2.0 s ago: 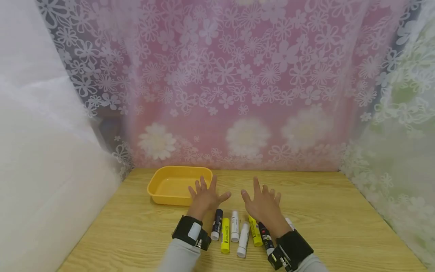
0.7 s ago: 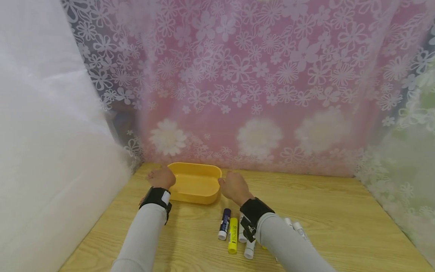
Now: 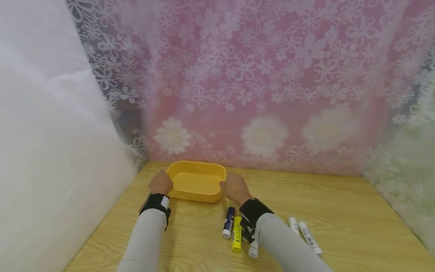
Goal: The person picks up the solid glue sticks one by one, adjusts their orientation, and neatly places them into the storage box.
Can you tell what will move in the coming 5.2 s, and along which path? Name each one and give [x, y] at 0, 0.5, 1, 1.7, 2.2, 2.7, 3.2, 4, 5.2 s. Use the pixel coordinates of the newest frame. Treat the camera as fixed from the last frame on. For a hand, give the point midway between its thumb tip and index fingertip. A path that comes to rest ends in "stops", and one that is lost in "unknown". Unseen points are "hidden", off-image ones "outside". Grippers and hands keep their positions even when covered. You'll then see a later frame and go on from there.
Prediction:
yellow plastic storage box: [194, 181] [195, 181] [195, 181] [198, 181] [217, 181] [237, 183] [250, 184] [254, 187] [253, 190]
left hand: [169, 180] [169, 181] [170, 182] [174, 183] [191, 184] [210, 188] [222, 184] [226, 186] [225, 187]
right hand: [227, 187] [225, 188] [223, 187] [228, 186] [250, 188] [272, 185] [286, 187] [292, 190] [290, 198]

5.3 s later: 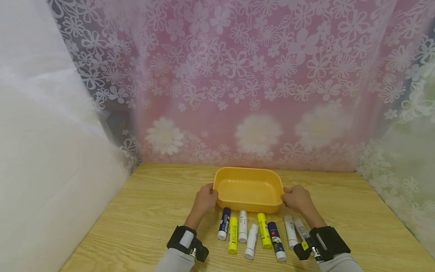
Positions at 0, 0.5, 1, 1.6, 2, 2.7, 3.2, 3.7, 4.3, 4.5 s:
right hand: [285, 196] [286, 194] [286, 193] [285, 193] [285, 194] [286, 193] [286, 191] [295, 179] unknown

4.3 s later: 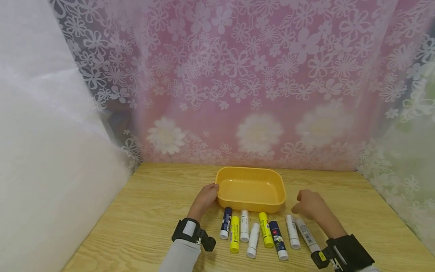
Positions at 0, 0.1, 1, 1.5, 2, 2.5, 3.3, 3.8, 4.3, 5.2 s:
white glue stick: [307, 235] [307, 235] [309, 237] [309, 236] [309, 235] [305, 230] [304, 214] [301, 192] [288, 173] [280, 161]

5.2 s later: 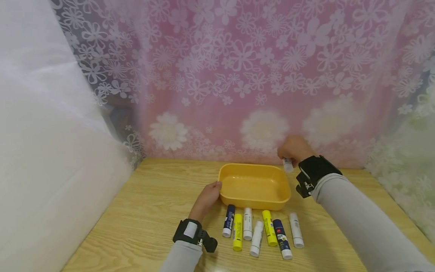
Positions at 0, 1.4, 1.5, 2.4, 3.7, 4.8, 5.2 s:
white glue stick: [286, 159] [278, 185] [277, 186] [274, 191] stops
right hand: [286, 159] [278, 181] [277, 182] [274, 187] [273, 187] [275, 184] [275, 184]

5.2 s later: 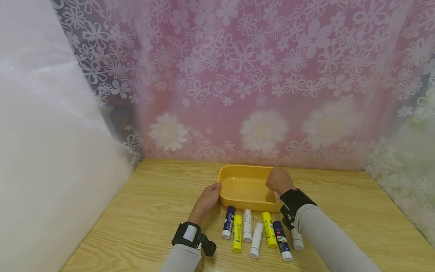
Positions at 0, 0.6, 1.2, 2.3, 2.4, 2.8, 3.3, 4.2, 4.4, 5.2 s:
right hand: [275, 185] [274, 185] [275, 185] [278, 179] [278, 179] [281, 181] [285, 183] [290, 192] [291, 195] [294, 207]

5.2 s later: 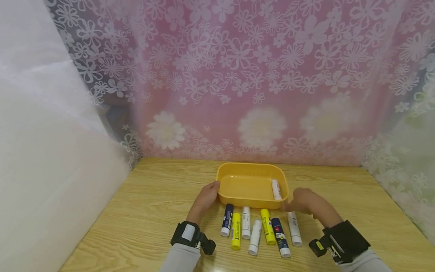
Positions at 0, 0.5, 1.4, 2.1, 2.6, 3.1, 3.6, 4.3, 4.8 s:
right hand: [292, 204] [290, 215] [292, 221] [292, 218] [292, 217] [293, 216] [292, 218] [291, 218] [296, 214]

